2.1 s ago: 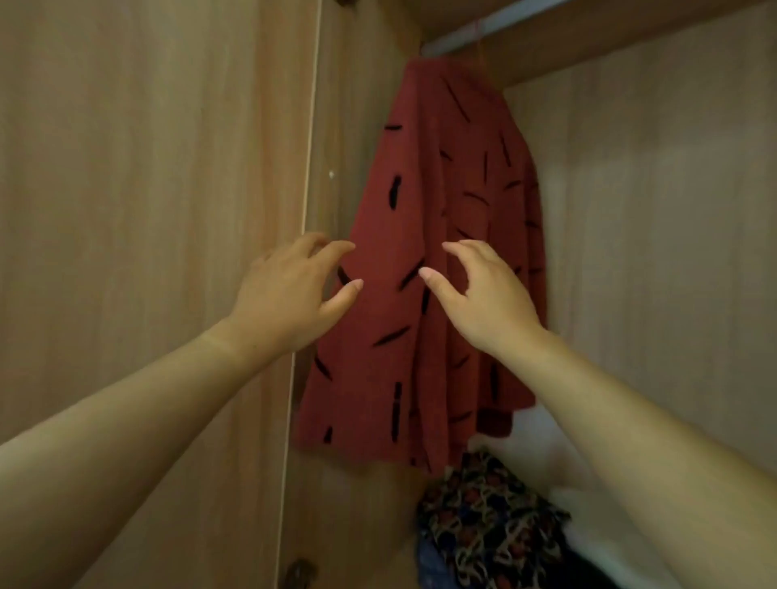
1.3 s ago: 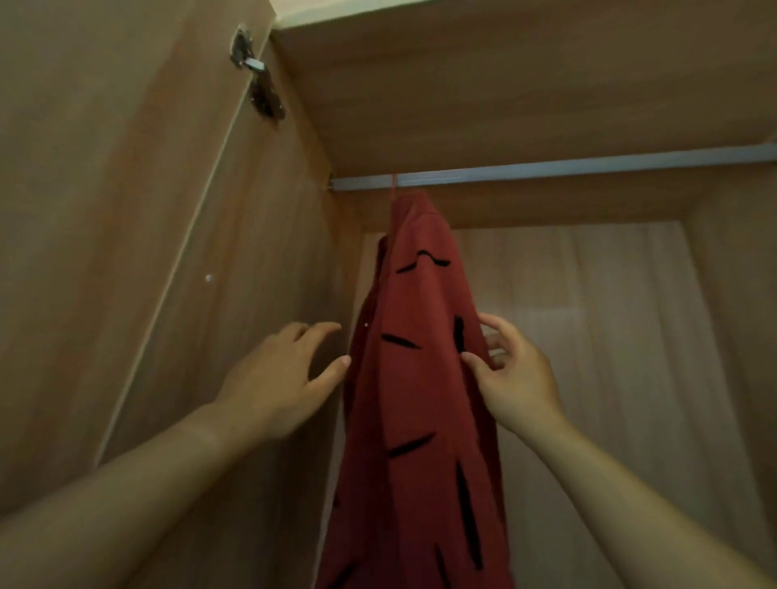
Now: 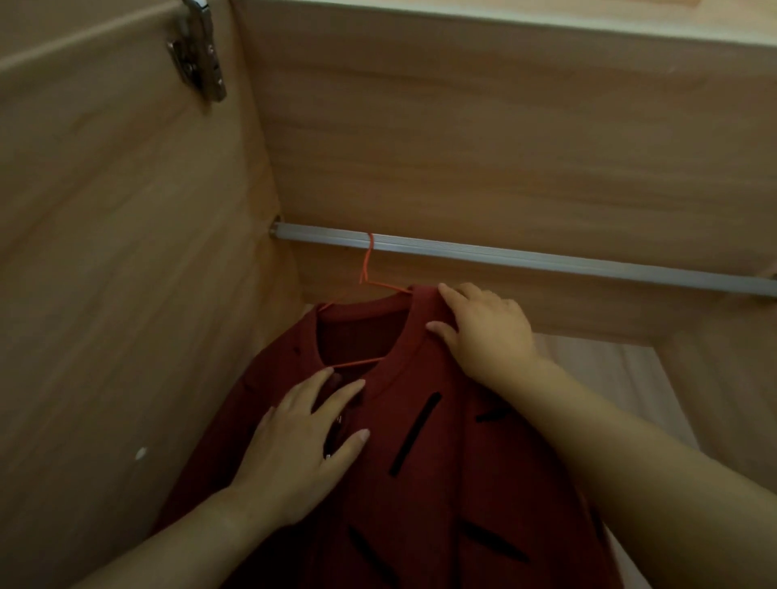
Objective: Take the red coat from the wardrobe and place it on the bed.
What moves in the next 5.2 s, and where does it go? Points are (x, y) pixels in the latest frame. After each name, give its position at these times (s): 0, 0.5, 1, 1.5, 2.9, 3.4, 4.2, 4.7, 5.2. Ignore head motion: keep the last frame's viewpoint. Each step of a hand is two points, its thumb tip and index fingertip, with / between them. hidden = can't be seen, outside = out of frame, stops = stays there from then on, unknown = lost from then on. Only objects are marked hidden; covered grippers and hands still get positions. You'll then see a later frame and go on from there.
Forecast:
red coat with black dashes on hanger: (395, 468) (370, 444) (375, 426) outside hidden hidden hidden hidden hidden
left hand: (370, 436)/(362, 373) (353, 430)/(348, 364) (354, 412)/(353, 351) (299, 560)/(299, 479) unknown
right hand: (426, 313)/(438, 272) (440, 269)/(439, 265) (469, 249)/(462, 239) (519, 518)/(514, 496) unknown

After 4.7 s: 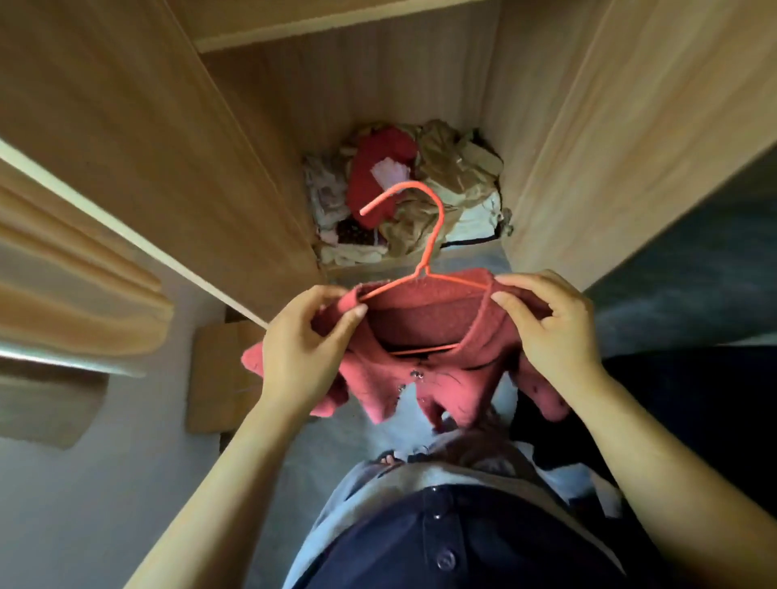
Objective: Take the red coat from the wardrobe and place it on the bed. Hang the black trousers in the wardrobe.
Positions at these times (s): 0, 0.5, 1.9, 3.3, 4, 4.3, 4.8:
red coat with black dashes on hanger: (413, 364) (505, 449) outside outside stops
left hand: (362, 306)/(353, 300) (538, 450)/(535, 433) unknown
right hand: (499, 291)/(498, 279) (676, 563)/(686, 546) unknown

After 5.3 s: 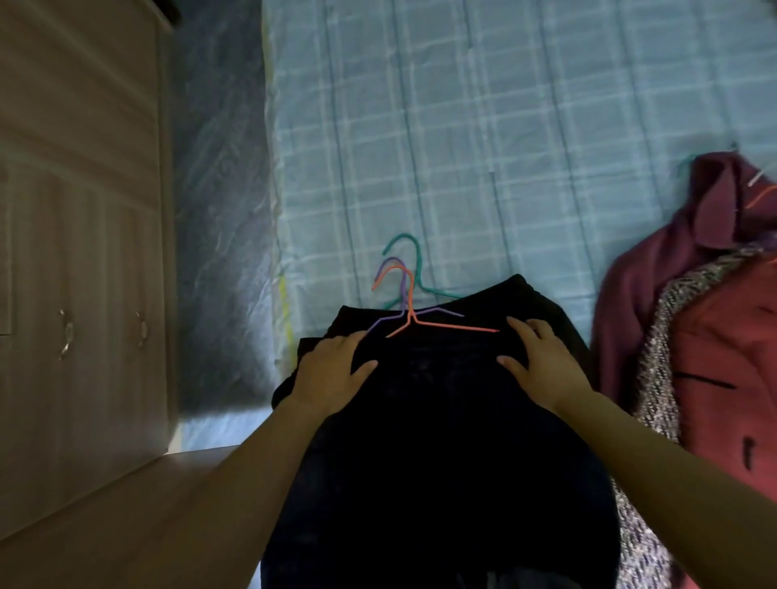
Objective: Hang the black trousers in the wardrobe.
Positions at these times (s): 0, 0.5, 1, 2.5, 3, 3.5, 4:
black trousers on orange hanger: (437, 455) (459, 487) outside hidden hidden hidden hidden
left hand: (375, 358)/(361, 328) (370, 383)/(362, 365) outside unknown
right hand: (498, 357)/(510, 316) (523, 362)/(532, 312) outside/(542, 568) unknown

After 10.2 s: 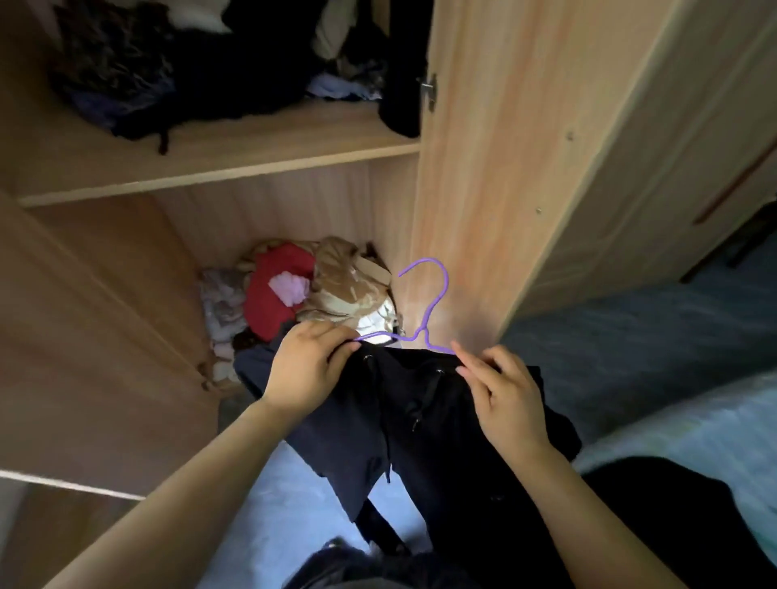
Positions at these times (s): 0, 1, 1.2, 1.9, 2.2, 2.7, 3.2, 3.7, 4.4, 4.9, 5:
black drawstring trousers on purple hanger: (419, 449) outside outside outside outside outside outside outside outside stops
left hand: (354, 339)/(352, 340) outside outside outside outside outside outside outside outside (290, 105)/(311, 101) (294, 139)/(317, 132)
right hand: (465, 366)/(458, 339) outside outside outside outside unknown

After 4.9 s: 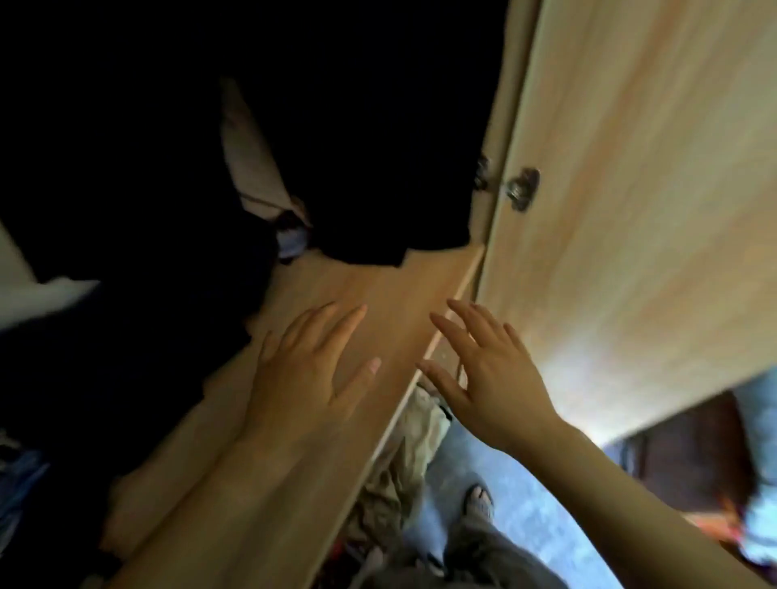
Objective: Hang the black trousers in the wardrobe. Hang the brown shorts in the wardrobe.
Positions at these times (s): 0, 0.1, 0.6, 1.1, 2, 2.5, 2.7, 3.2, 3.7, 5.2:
left hand: (377, 355)/(363, 308) (421, 396)/(413, 347) (770, 525)/(738, 461) outside outside outside outside outside outside outside
right hand: (421, 356)/(432, 319) (467, 396)/(476, 359) outside outside outside outside outside outside outside outside

